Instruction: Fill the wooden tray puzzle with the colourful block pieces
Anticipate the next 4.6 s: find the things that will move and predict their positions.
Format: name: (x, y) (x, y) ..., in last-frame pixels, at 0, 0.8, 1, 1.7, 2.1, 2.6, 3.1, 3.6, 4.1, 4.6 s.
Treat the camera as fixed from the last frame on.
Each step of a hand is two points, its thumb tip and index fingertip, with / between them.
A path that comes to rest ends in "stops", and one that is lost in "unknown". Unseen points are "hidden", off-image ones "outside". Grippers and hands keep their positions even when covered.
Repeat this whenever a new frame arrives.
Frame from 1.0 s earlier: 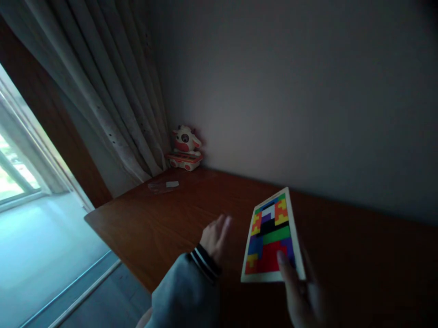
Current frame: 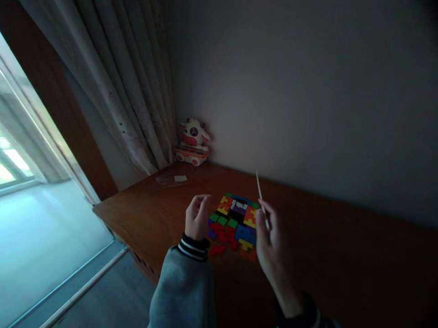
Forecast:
wooden puzzle tray: (262, 202) (321, 277) (319, 274) (311, 263) stops
blue L-shaped piece: hidden hidden hidden hidden hidden hidden hidden (265, 239) (305, 275) (293, 275)
left hand: (209, 197)/(211, 199) (308, 292)/(303, 272) (311, 300)/(304, 271) (311, 285)/(302, 258) (266, 247)/(263, 241) (246, 249)/(252, 241) (236, 237)/(245, 231) (265, 239)/(269, 238) (301, 272)/(300, 274) (281, 259)/(281, 258)
right hand: (260, 214)/(260, 202) (354, 287)/(354, 294) (338, 282)/(333, 265) (325, 276)/(323, 257) (340, 276)/(336, 261) (337, 276)/(331, 259) (335, 278)/(328, 261) (329, 277)/(320, 265) (315, 282)/(306, 276) (308, 287)/(297, 279)

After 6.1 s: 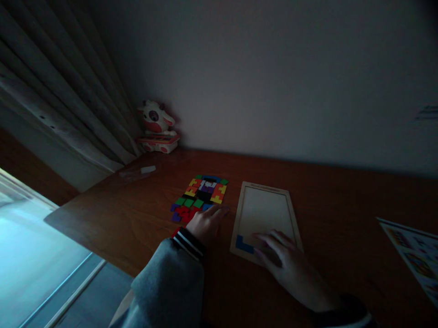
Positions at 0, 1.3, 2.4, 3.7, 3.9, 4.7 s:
wooden puzzle tray: (266, 220) (266, 220) (266, 220) (268, 241) (267, 240) (271, 252)
blue L-shaped piece: hidden (305, 244) (300, 265) (307, 311) stops
left hand: (218, 216)/(229, 211) (243, 238)/(249, 236) (245, 241)/(245, 241) (208, 215)/(218, 209) (210, 216)/(222, 211) (215, 218)/(223, 216)
right hand: (259, 249)/(252, 239) (297, 242)/(292, 236) (294, 246)/(288, 236) (292, 246)/(283, 233) (286, 248)/(278, 231) (287, 251)/(282, 234)

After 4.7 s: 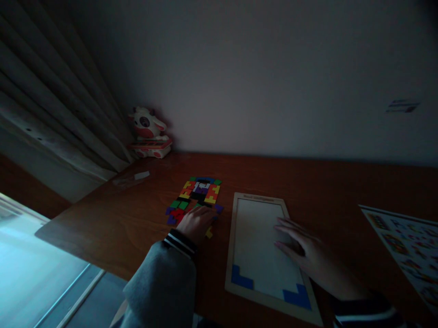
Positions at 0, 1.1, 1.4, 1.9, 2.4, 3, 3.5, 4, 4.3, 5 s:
blue L-shaped piece: hidden hidden hidden (209, 180) (210, 181) (206, 183) (234, 203) (285, 197) (278, 203) (280, 201)
left hand: (210, 218)/(217, 215) (219, 235)/(214, 205) (216, 231)/(213, 206) (201, 189)/(204, 185) (211, 183)/(214, 179) (209, 186)/(209, 184) (240, 205)/(243, 201) (232, 210)/(235, 209) (236, 215)/(239, 216) (235, 216)/(238, 216)
right hand: (278, 243)/(274, 227) (252, 204)/(250, 205) (246, 200)/(247, 199) (247, 196)/(250, 200) (247, 197)/(248, 199) (248, 195)/(247, 200) (241, 205)/(237, 204) (284, 198)/(285, 196) (277, 204)/(273, 202) (282, 198)/(281, 197)

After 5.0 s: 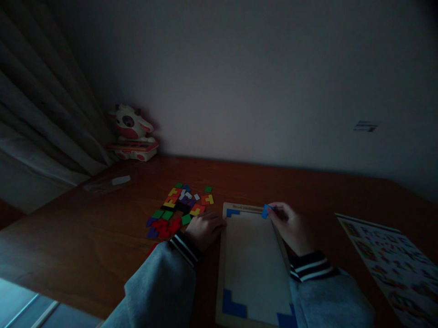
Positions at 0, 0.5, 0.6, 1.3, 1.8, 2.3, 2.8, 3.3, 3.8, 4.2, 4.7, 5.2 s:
black straight piece: hidden hidden hidden hidden hidden (234, 233) (244, 228) (225, 237) (201, 232) (199, 221) (199, 219) (196, 218)
left hand: (222, 227)/(225, 227) (222, 227)/(225, 227) (222, 226)/(225, 227) (223, 226)/(226, 226) (223, 224)/(226, 223) (239, 222)/(235, 220) (197, 213)/(200, 206) (180, 212)/(190, 208) (184, 212)/(191, 209) (184, 213)/(190, 209) stops
right hand: (269, 208)/(268, 207) (264, 214)/(265, 209) (263, 217)/(265, 213) (264, 215)/(269, 212) (270, 225)/(269, 219) (232, 239)/(230, 238) (245, 229)/(242, 232) (228, 241)/(224, 240) (207, 235)/(201, 235) (203, 226)/(201, 223) (200, 223)/(202, 220) (202, 224)/(200, 217)

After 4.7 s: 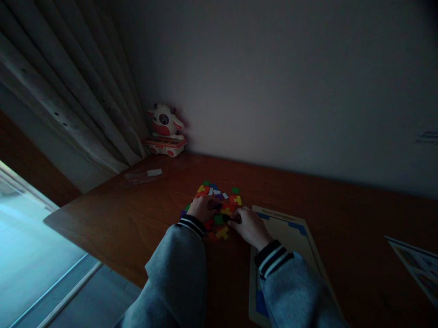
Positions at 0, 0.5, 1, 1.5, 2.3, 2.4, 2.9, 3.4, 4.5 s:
black straight piece: (229, 218) (227, 217) (260, 213) (311, 224) (301, 237) (302, 234) (321, 239) (323, 241) (314, 238)
black straight piece: hidden hidden (256, 210) (304, 220) (296, 247) (295, 244) (318, 248) (310, 247) (304, 248)
black straight piece: hidden hidden (214, 206) (228, 206) (278, 234) (277, 236) (266, 230) (270, 236) (267, 226)
black straight piece: hidden hidden (217, 205) (230, 203) (276, 234) (275, 237) (265, 226) (265, 227) (264, 236)
left hand: (215, 211)/(218, 204) (216, 211)/(217, 207) (213, 212)/(212, 209) (225, 208)/(224, 204) (277, 243)/(279, 234) (278, 246)/(280, 237) (262, 232)/(261, 226) (261, 232)/(260, 231) (258, 236)/(259, 231)
right hand: (230, 222)/(232, 220) (233, 223)/(231, 216) (266, 220)/(262, 215) (315, 230)/(312, 230) (294, 243)/(285, 234) (293, 241)/(286, 238) (317, 243)/(311, 243) (316, 242)/(312, 244) (310, 253)/(298, 242)

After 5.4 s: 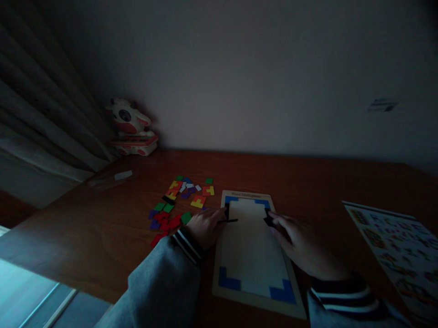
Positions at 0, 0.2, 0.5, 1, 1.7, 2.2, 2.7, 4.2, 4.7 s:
black straight piece: (269, 222) (274, 223) (277, 236) (280, 250) (276, 259) (283, 265) stops
black straight piece: (231, 220) (230, 211) (227, 221) (225, 237) (224, 249) (223, 253) (224, 259) stops
left hand: (225, 223)/(229, 218) (222, 216)/(223, 212) (226, 227)/(229, 226) (226, 238)/(231, 233) (226, 247)/(229, 217) (228, 252)/(228, 216) (229, 258)/(232, 220) (231, 251)/(228, 213) (172, 215)/(176, 206)
right hand: (274, 227)/(267, 217) (276, 226)/(273, 228) (278, 240)/(273, 230) (277, 242)/(281, 239) (277, 251)/(288, 242) (282, 257)/(288, 239) (281, 253)/(283, 227) (280, 246)/(282, 217) (280, 239)/(284, 215)

